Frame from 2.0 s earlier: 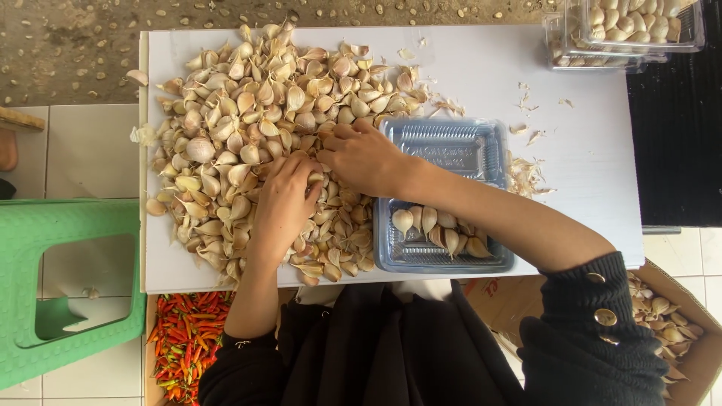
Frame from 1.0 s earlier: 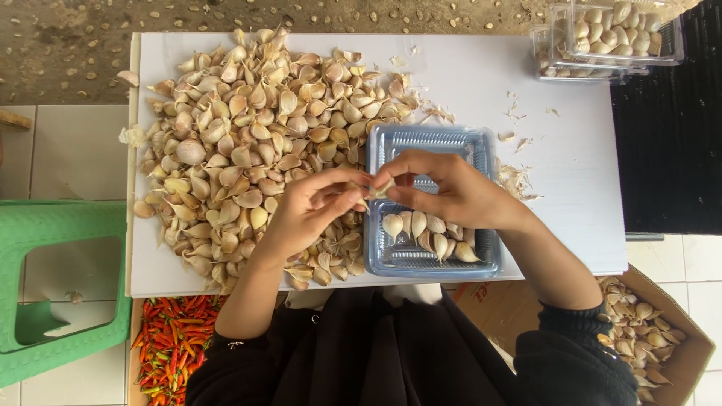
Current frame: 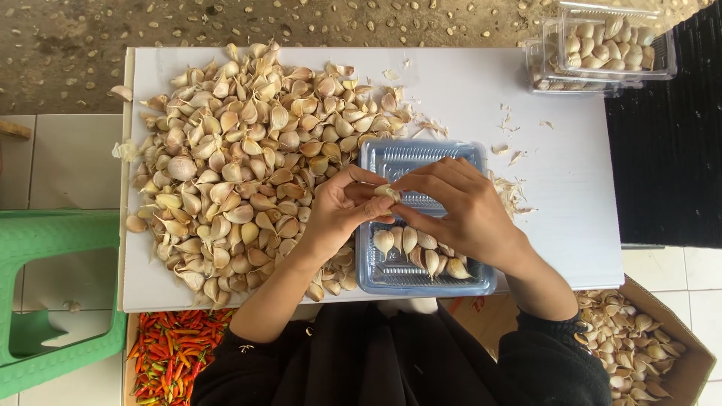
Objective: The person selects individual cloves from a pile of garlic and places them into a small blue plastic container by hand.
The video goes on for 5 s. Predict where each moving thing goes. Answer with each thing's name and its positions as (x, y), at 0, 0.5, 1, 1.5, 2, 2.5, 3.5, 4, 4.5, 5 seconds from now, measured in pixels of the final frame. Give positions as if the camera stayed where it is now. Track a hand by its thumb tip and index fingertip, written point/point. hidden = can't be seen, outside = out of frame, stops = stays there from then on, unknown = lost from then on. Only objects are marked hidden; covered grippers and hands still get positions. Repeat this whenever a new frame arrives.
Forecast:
pale garlic clove: (387, 193) (387, 193) (390, 199) (395, 199) (395, 195) (396, 193) (399, 217) hidden hidden hidden
left hand: (389, 203)/(387, 183) (396, 206)/(386, 189) (390, 210)/(385, 192) (391, 207)/(400, 186) (380, 194)/(398, 183) (380, 203)/(402, 181) (388, 223)/(385, 154) (389, 207)/(404, 182) (390, 209)/(397, 180) (386, 211)/(407, 192)
right hand: (392, 206)/(394, 190) (408, 187)/(404, 192) (406, 200)/(404, 194) (407, 201)/(405, 195) (475, 176)/(477, 174) (457, 192)/(459, 172) (398, 222)/(388, 204) (395, 213)/(390, 205) (403, 200)/(395, 198) (407, 207)/(394, 202)

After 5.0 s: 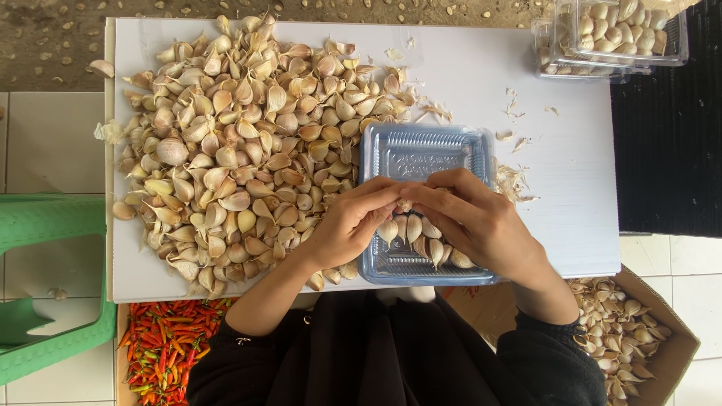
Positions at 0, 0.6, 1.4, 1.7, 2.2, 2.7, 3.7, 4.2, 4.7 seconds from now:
pale garlic clove: hidden hidden (432, 217) (434, 218) (437, 214) (439, 219) (541, 218) (502, 224) (457, 232)
pinkish garlic clove: (404, 205) (402, 208) (399, 212) (401, 211) (404, 211) (404, 214) (397, 200) (404, 208) (397, 226)
left hand: (394, 203)/(417, 184) (388, 204)/(416, 185) (390, 209)/(420, 189) (390, 213)/(419, 189) (402, 222)/(419, 189) (403, 224)/(421, 191) (385, 202)/(405, 194) (393, 208)/(421, 197) (401, 243)/(409, 215)
right hand: (419, 200)/(406, 195) (414, 211)/(405, 199) (414, 215)/(410, 210) (417, 217)/(411, 211) (416, 213)/(411, 206) (417, 217)/(416, 214) (524, 206)/(524, 209) (492, 218)/(481, 198) (452, 240)/(449, 228)

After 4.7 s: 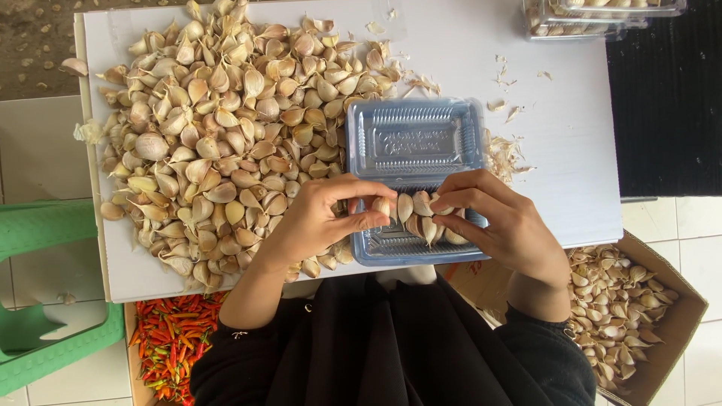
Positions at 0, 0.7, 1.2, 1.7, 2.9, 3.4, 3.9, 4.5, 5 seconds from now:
pale garlic clove: (443, 208) (403, 237) (409, 234) (414, 231) (406, 235) (408, 235) (403, 230) stops
pinkish garlic clove: (381, 206) (380, 228) (375, 222) (396, 230) (391, 230) (393, 229) hidden hidden (391, 228)
left hand: (386, 223)/(393, 194) (389, 237)/(395, 218) (386, 230)/(383, 212) (406, 241)/(401, 225) (389, 240)/(396, 226) (390, 237)/(392, 228) (393, 237)/(393, 227) (390, 233)/(385, 235) (391, 237)/(393, 216)
right hand: (439, 216)/(434, 204) (410, 238)/(403, 233) (386, 233)/(404, 229) (418, 239)/(430, 229) (414, 229)/(413, 221) (413, 241)/(416, 229) (424, 233)/(424, 227) (449, 225)/(446, 217) (460, 242)/(450, 221)

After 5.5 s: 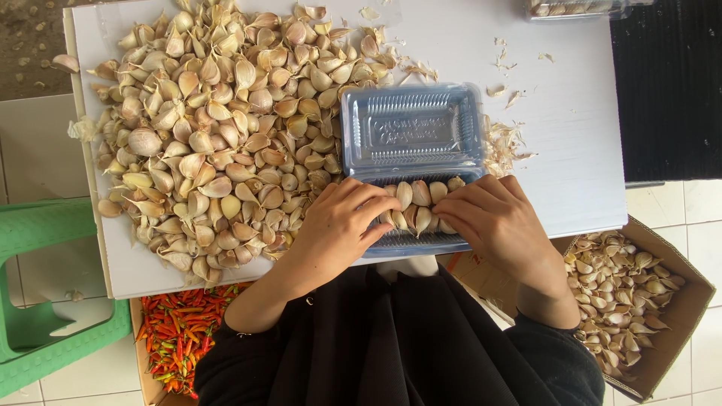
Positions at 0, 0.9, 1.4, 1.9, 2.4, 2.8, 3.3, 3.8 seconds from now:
left hand: (390, 226)/(396, 206) (390, 226)/(401, 197) (387, 226)/(398, 203) (379, 220)/(396, 206) (315, 169)/(324, 151) (245, 145)/(231, 118) (247, 144)/(232, 115) (229, 136)/(236, 110)
right hand: (440, 214)/(441, 208) (426, 224)/(434, 198) (427, 224)/(438, 214) (426, 220)/(434, 214) (403, 184)/(408, 172) (305, 141)/(304, 127) (276, 129)/(260, 120) (282, 127)/(278, 120)

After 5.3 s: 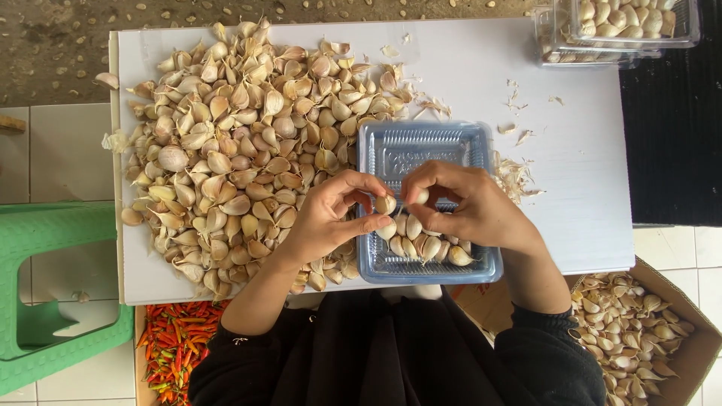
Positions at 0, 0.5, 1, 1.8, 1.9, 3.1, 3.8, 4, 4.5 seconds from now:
plump garlic clove: (385, 204) (384, 206) (383, 213) (383, 218) (383, 218) (382, 216) (373, 202) (370, 199) (380, 223)
white garlic clove: (421, 196) (417, 201) (414, 209) (416, 210) (416, 211) hidden (551, 169) (546, 173) (498, 212)
left hand: (387, 226)/(384, 195) (388, 226)/(384, 194) (387, 231)/(389, 204) (385, 235)/(388, 206) (384, 235)/(387, 206) (384, 235)/(387, 207) (372, 219)/(376, 193) (368, 214)/(383, 189) (378, 237)/(385, 209)
right hand: (409, 215)/(404, 200) (403, 207)/(392, 196) (403, 215)/(389, 204) (404, 221)/(392, 212) (403, 222)/(391, 213) (405, 226)/(389, 224) (532, 167)/(527, 167) (534, 174)/(531, 150) (483, 226)/(497, 205)

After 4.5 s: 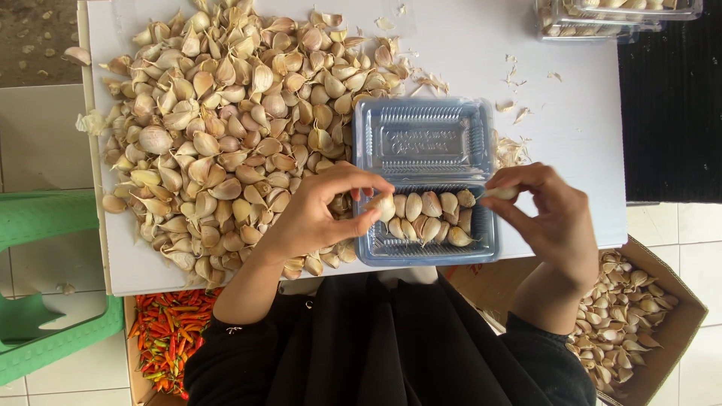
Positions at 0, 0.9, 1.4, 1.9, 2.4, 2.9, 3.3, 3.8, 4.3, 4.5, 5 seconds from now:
plump garlic clove: (381, 206) (383, 238) (383, 229) (380, 222) (379, 223) (378, 223) (379, 223) (381, 224) hidden hidden hidden
white garlic clove: (501, 193) (405, 241) (406, 236) (398, 235) (391, 233) (391, 228) stops
left hand: (380, 221)/(386, 192) (383, 236)/(382, 234) (381, 229)/(390, 210) (377, 233)/(394, 205) (378, 232)/(392, 205) (381, 231)/(392, 205) (387, 232)/(396, 206) (388, 232)/(401, 204) (401, 237)/(415, 201) (401, 237)/(417, 201) (415, 247)/(414, 201)
right hand: (486, 208)/(501, 186) (401, 252)/(396, 236) (414, 244)/(398, 229) (405, 243)/(379, 222) (394, 225)/(395, 227) (399, 232)/(398, 221) (418, 235)/(424, 230) (435, 232)/(439, 225) (454, 236)/(458, 208) (449, 236)/(447, 201) (437, 237)/(434, 208)

